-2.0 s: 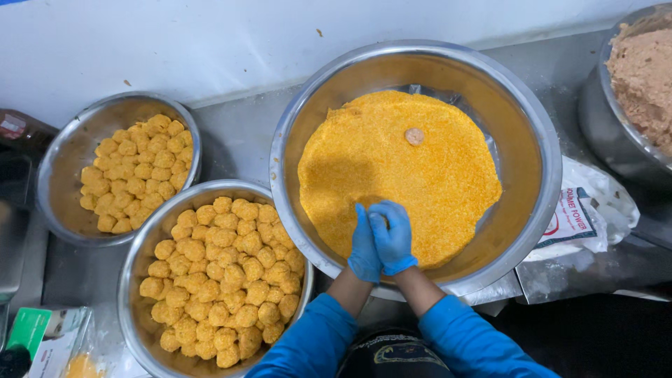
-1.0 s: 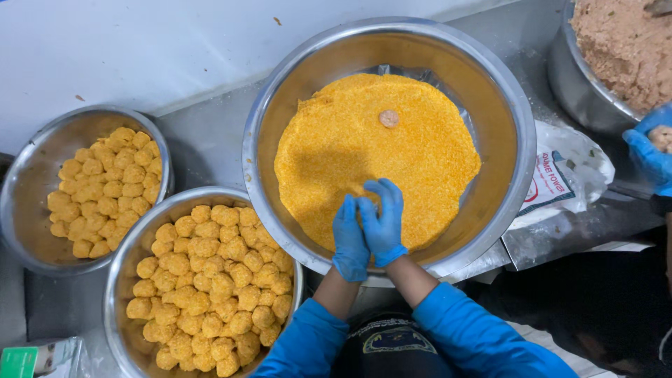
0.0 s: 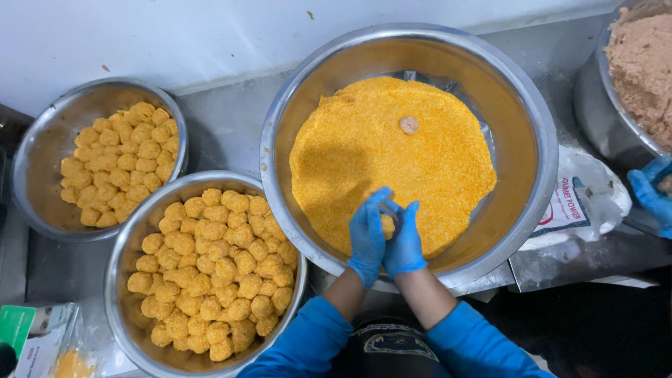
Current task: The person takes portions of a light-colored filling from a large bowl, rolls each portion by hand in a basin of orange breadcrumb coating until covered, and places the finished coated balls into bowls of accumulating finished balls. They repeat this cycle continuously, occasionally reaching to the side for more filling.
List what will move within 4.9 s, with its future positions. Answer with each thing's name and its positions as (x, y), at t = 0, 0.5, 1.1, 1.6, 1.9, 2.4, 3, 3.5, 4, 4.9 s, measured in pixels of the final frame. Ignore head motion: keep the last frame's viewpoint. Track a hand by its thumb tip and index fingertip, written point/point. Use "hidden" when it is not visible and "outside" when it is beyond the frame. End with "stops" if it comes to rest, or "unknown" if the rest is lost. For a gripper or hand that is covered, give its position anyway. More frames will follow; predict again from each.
breadcrumb-coated ball: (386, 225) (384, 223) (391, 218) (396, 195) (358, 192) hidden hidden hidden hidden hidden
left hand: (366, 208)/(379, 200) (372, 208)/(378, 195) (368, 198)/(392, 187) (388, 187)/(396, 176) (343, 174)/(359, 176) (383, 183)/(365, 173) (377, 176)/(398, 174) (385, 178)/(390, 168) (371, 178)/(388, 173) (364, 187)/(392, 188)
right hand: (408, 203)/(387, 203) (399, 208)/(383, 210) (411, 201)/(399, 196) (418, 174)/(395, 175) (383, 186)/(379, 184) (421, 176)/(435, 164) (389, 193)/(394, 170) (411, 170)/(396, 173) (398, 176)/(389, 181) (388, 187)/(383, 186)

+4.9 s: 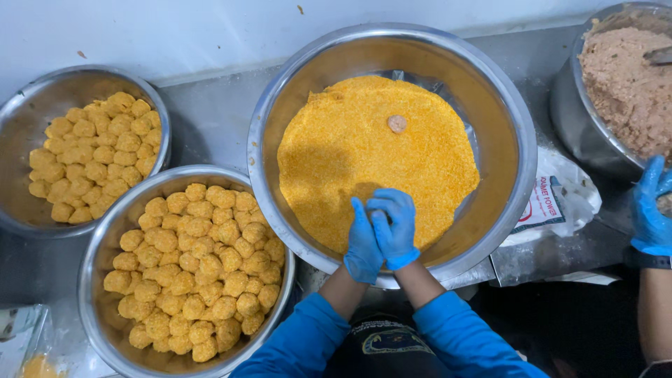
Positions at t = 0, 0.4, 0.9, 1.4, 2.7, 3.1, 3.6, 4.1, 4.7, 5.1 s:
breadcrumb-coated ball: hidden (379, 217) (372, 217) (370, 217) (163, 213) hidden hidden hidden hidden hidden
ball of filling: hidden hidden (402, 157) (402, 157) (402, 157) (402, 157) hidden hidden (387, 186) (400, 196)
left hand: (356, 202)/(384, 204) (357, 198)/(381, 194) (358, 199)/(383, 202) (352, 201)/(376, 204) (168, 212)/(171, 207) (379, 194)/(352, 179) (373, 146)/(364, 142) (369, 170)/(359, 164) (366, 186)/(386, 185) (393, 198)/(391, 188)
right hand: (382, 206)/(376, 203) (377, 205)/(374, 201) (386, 206)/(380, 201) (405, 202)/(384, 201) (389, 191)/(391, 186) (367, 202)/(385, 190) (405, 150)/(403, 151) (427, 134)/(429, 141) (382, 201)/(378, 184) (418, 192)/(398, 194)

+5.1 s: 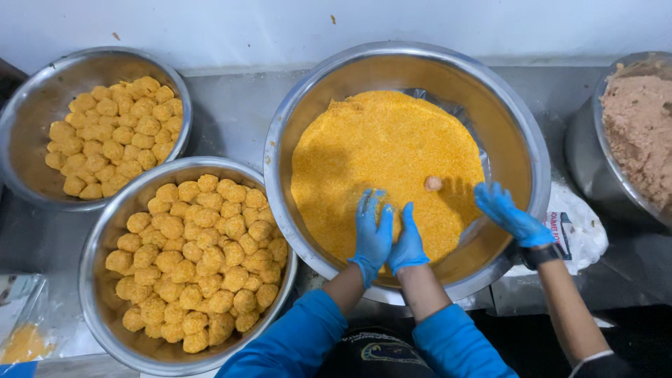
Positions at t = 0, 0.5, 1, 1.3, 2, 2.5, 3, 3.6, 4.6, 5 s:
ball of filling: (389, 209) (404, 226) (400, 222) (399, 223) (386, 222) (374, 228) (356, 228) (387, 216) (416, 206) (391, 207)
left hand: (383, 210)/(382, 200) (390, 206)/(394, 198) (381, 202)/(389, 194) (380, 197)/(401, 208) (367, 203)/(390, 209) (356, 207)/(377, 207) (341, 208)/(359, 209) (371, 201)/(392, 201) (410, 186)/(423, 192) (380, 185)/(397, 182)
right hand: (408, 208)/(389, 207) (421, 205)/(396, 206) (417, 204)/(397, 204) (422, 209)/(405, 201) (404, 208)/(390, 207) (391, 199)/(385, 199) (393, 202)/(381, 203) (404, 200)/(392, 199) (431, 191)/(421, 194) (407, 202)/(397, 198)

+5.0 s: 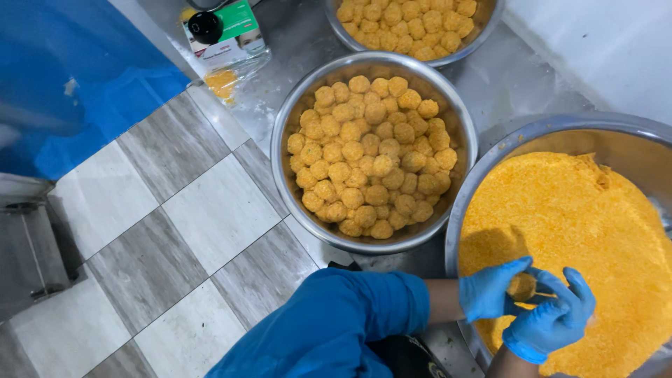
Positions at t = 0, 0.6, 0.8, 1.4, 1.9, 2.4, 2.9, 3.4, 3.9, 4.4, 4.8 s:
ball of filling: (578, 316) (578, 316) (578, 316) (578, 316) (547, 300) (515, 283) (530, 297) (588, 351) (598, 361) (615, 357) (606, 352)
left hand: (530, 259)/(547, 274) (441, 129)/(458, 130) (523, 208)/(525, 206) (544, 279)/(537, 272) (484, 261)/(465, 249) (500, 254)/(513, 268) (511, 271)/(520, 273) (562, 301)/(567, 319) (574, 308)/(577, 320) (587, 309)/(588, 319) (580, 299)/(586, 318)
right hand: (563, 307)/(545, 289) (536, 288)/(529, 279) (504, 267)/(525, 270) (558, 300)/(546, 280) (546, 271)/(575, 279) (504, 293)/(519, 286) (554, 307)/(536, 290) (598, 348)/(578, 325) (611, 351)/(592, 327) (623, 349)/(598, 323) (613, 339)/(593, 321)

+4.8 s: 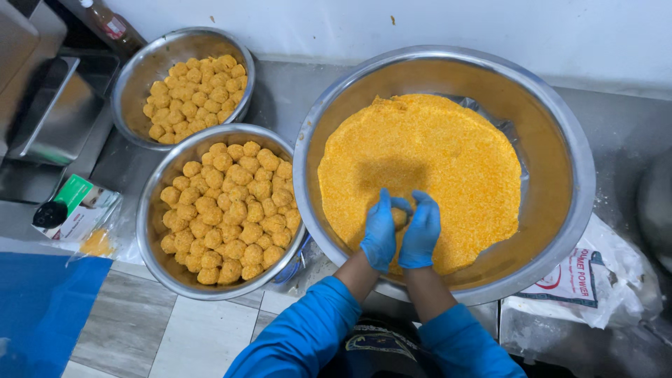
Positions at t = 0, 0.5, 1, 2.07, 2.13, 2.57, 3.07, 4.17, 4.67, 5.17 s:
ball of filling: (399, 217) (367, 215) (364, 203) (411, 203) (410, 201) (419, 184) (261, 168) hidden hidden hidden
left hand: (383, 192)/(405, 202) (353, 197)/(371, 197) (344, 197)/(372, 192) (397, 184)/(403, 182) (397, 183)/(413, 185) (397, 165)/(416, 172) (266, 158)/(274, 157) (374, 168)/(376, 166) (373, 187)/(367, 187) (374, 159)/(397, 159)
right hand: (423, 202)/(408, 200) (389, 210)/(400, 197) (390, 192)/(379, 196) (429, 187)/(405, 192) (418, 183)/(405, 190) (420, 165)/(412, 171) (432, 163)/(423, 162) (426, 139)/(421, 136) (421, 121)/(445, 109) (395, 160)/(396, 153)

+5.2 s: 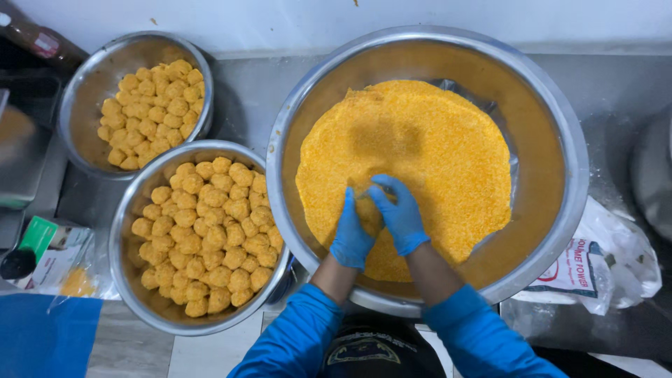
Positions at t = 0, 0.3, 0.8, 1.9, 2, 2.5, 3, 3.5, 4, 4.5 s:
ball of filling: (366, 208) (381, 224) (377, 228) (380, 229) (386, 236) (376, 234) (366, 233) hidden hidden hidden
left hand: (350, 190)/(375, 187) (362, 211)/(379, 204) (357, 212)/(369, 199) (362, 205)/(389, 214) (363, 206)/(389, 227) (383, 218)/(398, 223) (351, 213)/(369, 219) (285, 194)/(294, 187) (388, 205)/(374, 204) (363, 201)/(362, 204)
right hand: (373, 193)/(373, 183) (400, 207)/(380, 210) (395, 206)/(377, 211) (390, 223)/(386, 216) (416, 221)/(398, 213) (428, 226)/(403, 217) (407, 221)/(395, 217) (384, 221)/(380, 218) (395, 203)/(383, 203) (396, 158)/(421, 147)

